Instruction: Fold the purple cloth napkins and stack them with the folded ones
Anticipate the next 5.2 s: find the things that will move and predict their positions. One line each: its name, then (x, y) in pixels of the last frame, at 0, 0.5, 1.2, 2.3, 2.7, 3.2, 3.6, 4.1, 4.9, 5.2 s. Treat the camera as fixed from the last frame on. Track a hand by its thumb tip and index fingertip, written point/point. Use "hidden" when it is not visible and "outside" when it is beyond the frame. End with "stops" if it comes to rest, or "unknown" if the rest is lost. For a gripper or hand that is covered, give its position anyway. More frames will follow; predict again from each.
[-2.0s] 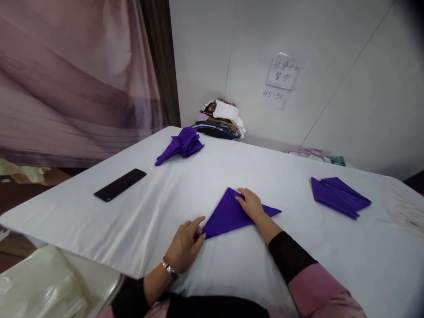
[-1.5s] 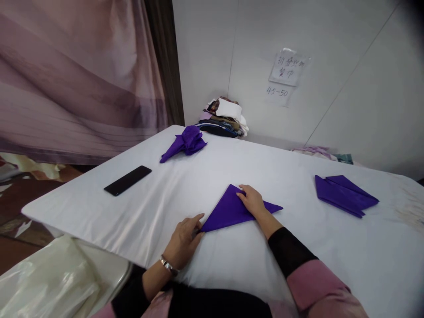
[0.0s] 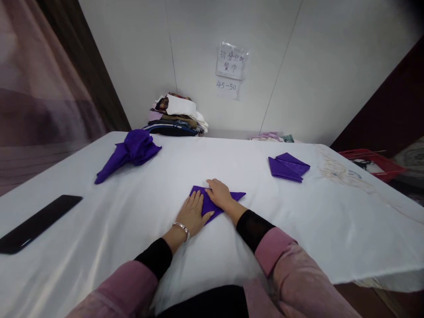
purple triangular cloth napkin: (209, 204) (211, 203) (209, 203) (210, 206) (202, 212) (199, 215) (198, 215) (199, 215) (203, 213) (203, 211)
left hand: (212, 211)/(203, 195) (213, 210)/(203, 195) (212, 210)/(204, 195) (212, 215)/(205, 194) (175, 237)/(168, 217) (165, 260)/(164, 248) (164, 256)/(165, 256) (157, 258)/(161, 263) (205, 232)/(200, 207) (205, 232)/(195, 208)
right hand: (207, 188)/(206, 181) (230, 179)/(229, 175) (203, 195)/(203, 183) (193, 199)/(193, 187) (192, 202)/(193, 188) unknown

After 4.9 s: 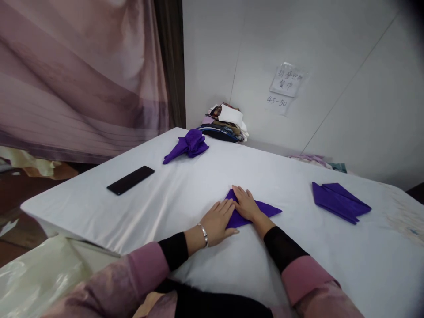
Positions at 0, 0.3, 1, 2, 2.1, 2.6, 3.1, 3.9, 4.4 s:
left hand: (239, 232)/(237, 207) (238, 232)/(230, 206) (237, 231)/(230, 207) (242, 224)/(237, 201) (242, 225)/(237, 201) (243, 223)/(237, 201) (242, 224)/(238, 201) (218, 228)/(215, 205) (243, 260)/(241, 223)
right hand: (230, 201)/(231, 186) (233, 196)/(235, 184) (228, 209)/(228, 194) (237, 200)/(236, 186) (236, 201)/(237, 186) (262, 194)/(262, 183) (237, 210)/(236, 194) (230, 216)/(230, 196) (231, 215)/(229, 198)

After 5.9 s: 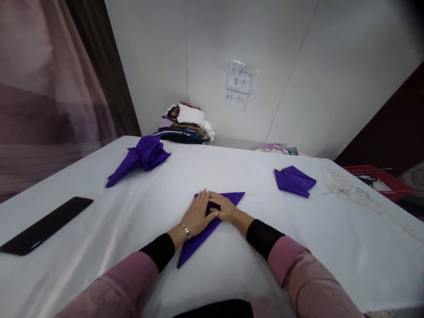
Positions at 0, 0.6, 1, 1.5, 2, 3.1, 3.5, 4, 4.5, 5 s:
purple triangular cloth napkin: (208, 216) (207, 218) (206, 218) (209, 216) (209, 216) (207, 217) (207, 210) (206, 209) (204, 209) (204, 205)
left hand: (217, 212)/(210, 193) (217, 217)/(208, 199) (217, 217)/(209, 199) (218, 217)/(209, 199) (218, 217)/(210, 198) (200, 201)/(205, 196) (190, 199)/(193, 193) (190, 199)/(193, 193) (188, 199)/(192, 192) (187, 201)/(198, 194)
right hand: (209, 208)/(203, 198) (221, 194)/(220, 183) (229, 185)/(231, 177) (237, 181)/(241, 174) (224, 208)/(223, 194) (216, 232)/(211, 214) (220, 213)/(211, 202) (207, 304)/(191, 266) (210, 247)/(195, 241) (205, 234)/(197, 231)

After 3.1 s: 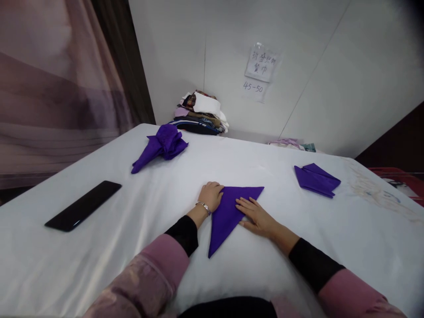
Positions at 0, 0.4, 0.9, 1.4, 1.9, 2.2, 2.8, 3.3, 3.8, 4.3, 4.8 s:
purple triangular cloth napkin: (229, 208) (228, 202) (229, 201) (227, 201) (227, 197) (231, 192) (232, 188) stops
left hand: (221, 192)/(225, 188) (211, 190)/(213, 184) (211, 190)/(213, 184) (209, 190)/(212, 183) (208, 191)/(219, 185) (211, 190)/(215, 193) (216, 184)/(213, 192) (217, 189)/(214, 196) (215, 188)/(212, 193) (213, 186)/(212, 193) (212, 186)/(210, 191)
right hand: (240, 224)/(234, 206) (242, 206)/(233, 194) (238, 293)/(220, 255) (235, 238)/(220, 231) (232, 226)/(224, 222) (242, 186)/(239, 183) (242, 177)/(243, 173) (244, 179)/(246, 179) (240, 173)/(241, 174) stops

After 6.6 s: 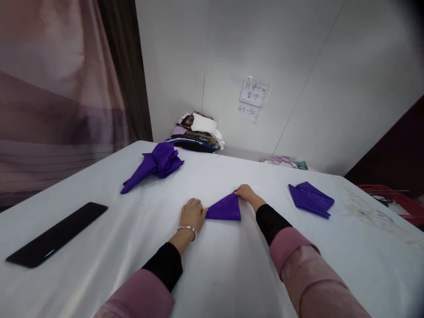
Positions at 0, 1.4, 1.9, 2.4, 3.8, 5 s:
purple triangular cloth napkin: (227, 208) (236, 220) (236, 221) (237, 222) (237, 225) (241, 223)
left hand: (205, 208)/(204, 213) (207, 217)/(208, 218) (203, 220)/(208, 214) (204, 220)/(209, 221) (208, 226)/(208, 231) (245, 240)/(245, 218)
right hand: (234, 186)/(234, 184) (252, 207)/(251, 204) (252, 206)/(252, 203) (252, 205)/(252, 202) (251, 205)/(250, 200) (220, 224)/(217, 207)

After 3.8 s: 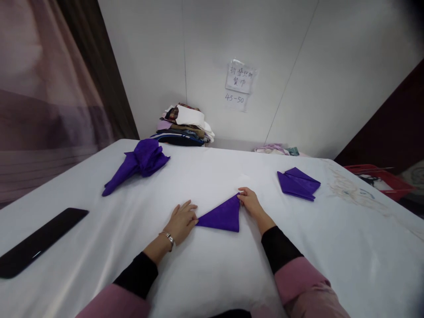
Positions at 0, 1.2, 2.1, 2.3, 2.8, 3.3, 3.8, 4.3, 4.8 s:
left hand: (195, 221)/(195, 225) (230, 230)/(231, 209) (229, 232)/(226, 209) (228, 231)/(226, 209) (225, 215)/(225, 207) (215, 208)/(209, 201) (215, 216)/(220, 204) (216, 225)/(221, 209) (217, 219)/(221, 207)
right hand: (238, 196)/(237, 191) (204, 218)/(202, 201) (239, 195)/(234, 185) (245, 213)/(231, 202) (238, 210)/(231, 205) (231, 209)/(229, 211) (232, 215)/(232, 211) (199, 230)/(198, 206) (227, 233)/(224, 209)

